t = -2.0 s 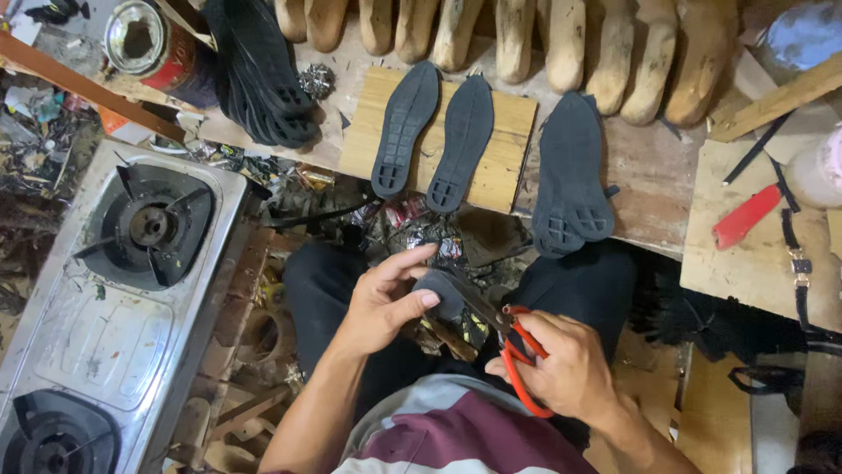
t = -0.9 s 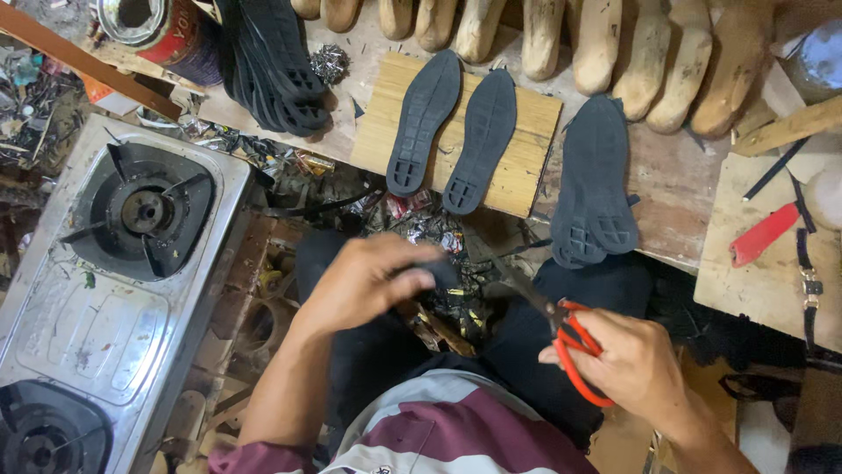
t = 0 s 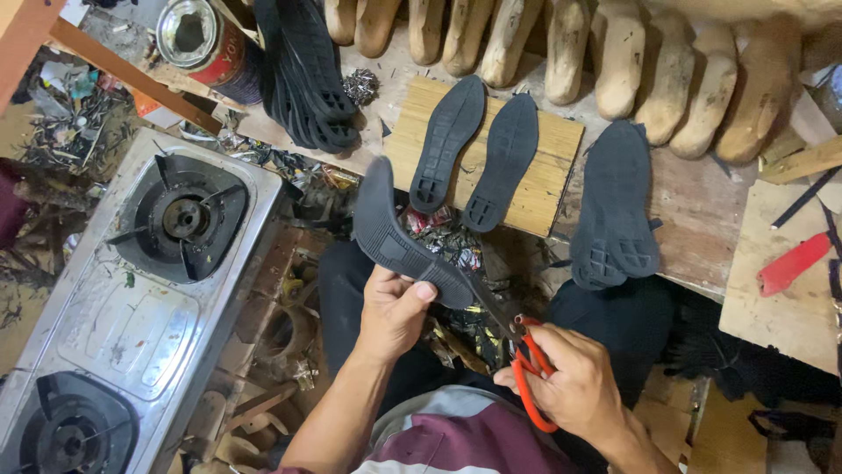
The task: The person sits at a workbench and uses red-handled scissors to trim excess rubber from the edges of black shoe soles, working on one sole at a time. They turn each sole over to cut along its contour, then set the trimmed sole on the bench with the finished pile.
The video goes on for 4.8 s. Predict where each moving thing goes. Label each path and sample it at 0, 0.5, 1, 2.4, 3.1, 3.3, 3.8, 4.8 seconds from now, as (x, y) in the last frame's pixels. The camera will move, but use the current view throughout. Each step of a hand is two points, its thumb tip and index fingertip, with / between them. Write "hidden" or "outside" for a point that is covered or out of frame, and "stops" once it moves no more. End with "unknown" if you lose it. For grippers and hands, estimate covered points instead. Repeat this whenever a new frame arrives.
red-handled scissors: (518, 337) (534, 334) (515, 323) (513, 327) (542, 327) (538, 305) (539, 301) (506, 342)
black rubber shoe sole: (401, 250) (459, 268) (447, 277) (453, 304) (449, 316) (489, 332) (439, 268) (389, 255)
left hand: (431, 286)/(424, 253) (462, 311)/(474, 272) (432, 275)/(430, 245) (439, 302)/(448, 284) (436, 314)/(453, 294) (473, 328)/(487, 297) (427, 294)/(443, 257) (396, 276)/(385, 242)
right hand: (500, 373)/(519, 337) (506, 354)/(524, 340) (497, 350)/(519, 328) (493, 363)/(519, 329) (523, 363)/(540, 336) (510, 335)/(521, 320) (502, 334)/(510, 316) (490, 370)/(507, 339)

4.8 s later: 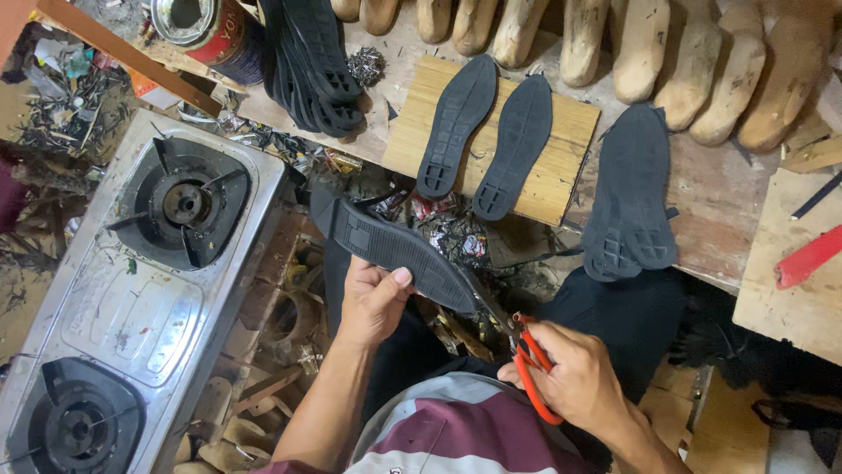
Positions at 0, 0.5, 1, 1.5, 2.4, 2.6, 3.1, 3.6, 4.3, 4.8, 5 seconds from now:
red-handled scissors: (517, 341) (519, 339) (517, 340) (512, 338) (508, 338) (508, 346) (486, 356) (510, 342) (531, 339) (554, 340) (546, 338)
black rubber shoe sole: (397, 250) (405, 257) (415, 260) (413, 272) (416, 275) (410, 277) (431, 277) (445, 283) (482, 135) (522, 144) (524, 137)
left hand: (405, 272)/(393, 237) (417, 285)/(412, 253) (419, 297)/(427, 264) (426, 292)/(424, 256) (428, 293)/(428, 259) (422, 298)/(422, 261) (395, 243)/(429, 220) (427, 262)/(421, 214) (452, 199)/(457, 185) (473, 238)/(495, 220) (484, 222)/(505, 203)
right hand: (501, 370)/(519, 338) (504, 372)/(525, 344) (505, 374)/(525, 345) (499, 374)/(519, 345) (491, 373)/(514, 336) (494, 372)/(516, 356) (483, 365)/(491, 354) (493, 355)/(511, 348) (512, 355)/(532, 357) (534, 355)/(551, 357) (528, 357)/(544, 363)

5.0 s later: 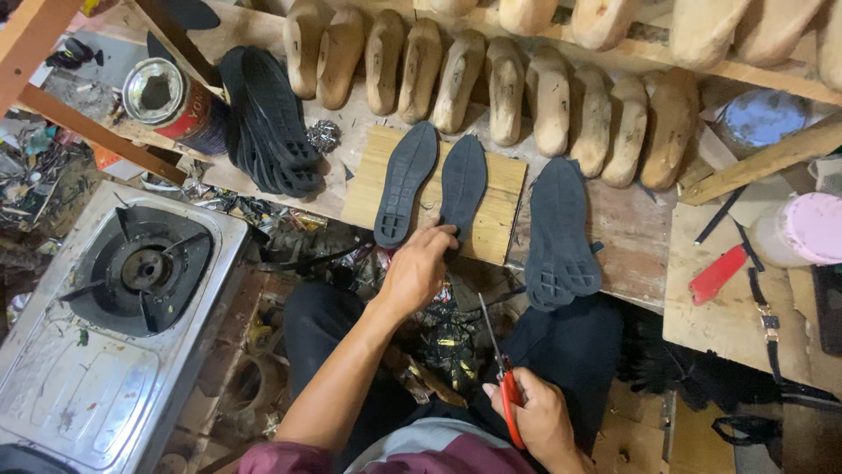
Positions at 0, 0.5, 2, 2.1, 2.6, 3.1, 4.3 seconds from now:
red-handled scissors: (503, 369) (595, 278) (464, 351) (466, 359) (474, 372) (478, 385) (467, 392)
black rubber shoe sole: (564, 225) (564, 225) (353, 292) (343, 291) (343, 294) (345, 297) (351, 298)
left hand: (434, 264)/(450, 246) (476, 306)/(480, 286) (368, 305)/(364, 287) (365, 307)/(361, 289) (367, 317)/(363, 296) (376, 325)/(372, 302) (374, 329)/(373, 303)
right hand: (487, 389)/(503, 393) (576, 296)/(616, 273) (444, 383)/(464, 345) (450, 392)/(465, 350) (460, 413)/(479, 369) (464, 422)/(484, 390) (460, 430)/(472, 399)

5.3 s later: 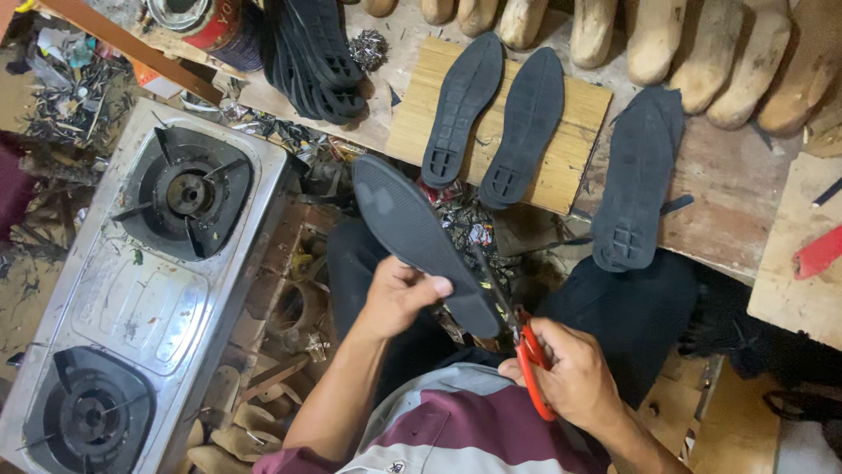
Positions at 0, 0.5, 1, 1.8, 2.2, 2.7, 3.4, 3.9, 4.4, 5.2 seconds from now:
red-handled scissors: (520, 333) (519, 320) (515, 324) (520, 326) (542, 324) (532, 328) (558, 359) (548, 360) (567, 347) (528, 297)
black rubber shoe sole: (424, 245) (445, 263) (452, 279) (463, 300) (446, 281) (455, 298) (437, 304) (438, 315) (447, 318) (439, 248)
left hand: (446, 287)/(450, 265) (432, 260)/(427, 228) (439, 282)/(440, 249) (453, 303)/(461, 272) (436, 285)/(443, 251) (446, 301)/(458, 271) (433, 314)/(459, 259) (436, 329)/(472, 263) (447, 333)/(476, 262) (437, 274)/(426, 239)
right hand: (502, 364)/(524, 349) (498, 348)/(524, 322) (495, 358)/(532, 334) (502, 353)/(526, 326) (523, 360)/(544, 336) (508, 366)/(536, 317) (551, 406)/(569, 361) (544, 406)/(561, 370) (544, 387)/(563, 352) (500, 331)/(510, 314)

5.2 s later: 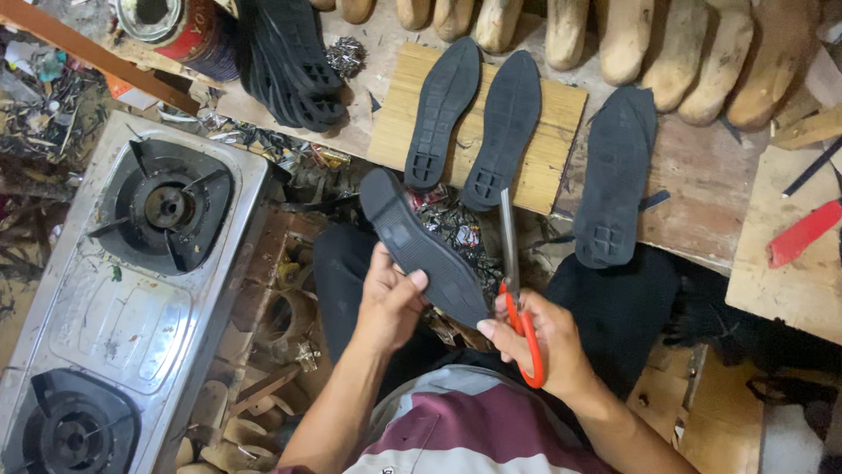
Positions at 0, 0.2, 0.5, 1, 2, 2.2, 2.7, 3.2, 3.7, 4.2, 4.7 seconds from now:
red-handled scissors: (513, 295) (508, 322) (500, 338) (501, 333) (506, 343) (504, 345) (501, 351) (511, 347) (509, 348) (515, 342) (518, 334)
black rubber shoe sole: (424, 250) (361, 218) (379, 226) (398, 245) (400, 271) (406, 275) (426, 289) (428, 276) (436, 281) (450, 288) (465, 304)
left hand: (423, 276)/(411, 242) (374, 246)/(350, 213) (390, 255)/(367, 219) (410, 279)/(394, 238) (404, 277)/(393, 242) (409, 281)/(401, 245) (424, 286)/(421, 254) (425, 275)/(424, 243) (434, 278)/(433, 242) (445, 281)/(448, 247) (456, 293)/(463, 257)
right hand: (487, 330)/(497, 313) (500, 360)/(508, 336) (489, 368)/(505, 346) (485, 365)/(509, 339) (493, 379)/(516, 356) (491, 378)/(513, 353) (491, 368)/(500, 359) (505, 370)/(504, 352) (493, 367)/(500, 359) (499, 350)/(501, 345) (497, 344)/(501, 342)

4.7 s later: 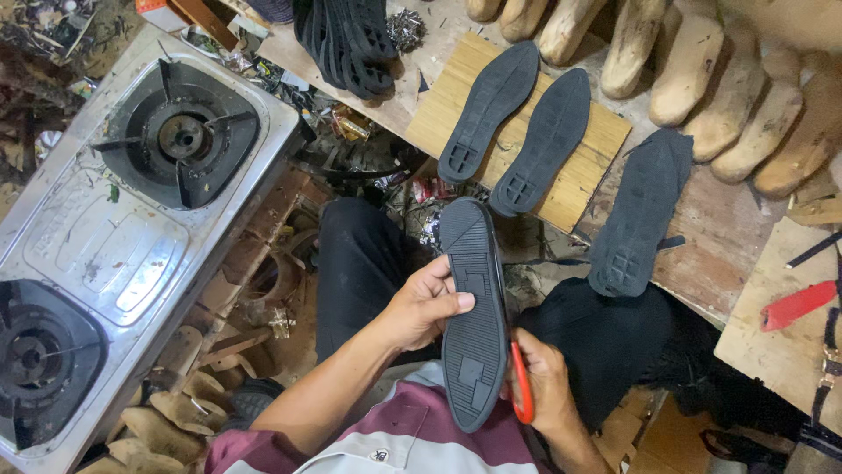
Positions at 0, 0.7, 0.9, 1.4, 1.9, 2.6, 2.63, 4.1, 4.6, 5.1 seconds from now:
red-handled scissors: (516, 350) (513, 337) (502, 328) (500, 333) (509, 339) (542, 361) (541, 356) (536, 325) (535, 340) (515, 352)
black rubber shoe sole: (474, 311) (479, 315) (472, 299) (465, 295) (459, 308) (442, 292) (438, 284) (450, 160) (495, 114) (516, 128)
left hand: (468, 299)/(481, 265) (468, 303)/(486, 281) (453, 258)/(473, 245) (443, 271)/(461, 259) (451, 299)/(465, 289) (431, 296)/(453, 253) (428, 291)/(451, 242) (434, 195)/(379, 141) (474, 183)/(458, 165) (559, 252)/(562, 218)
right hand: (495, 356)/(495, 354) (493, 350)/(511, 356) (478, 347)/(499, 340) (473, 350)/(502, 327) (485, 366)/(516, 333) (522, 394)/(551, 367) (519, 389)/(548, 365) (517, 347)/(546, 341) (522, 359)/(550, 340) (506, 359)/(530, 341)

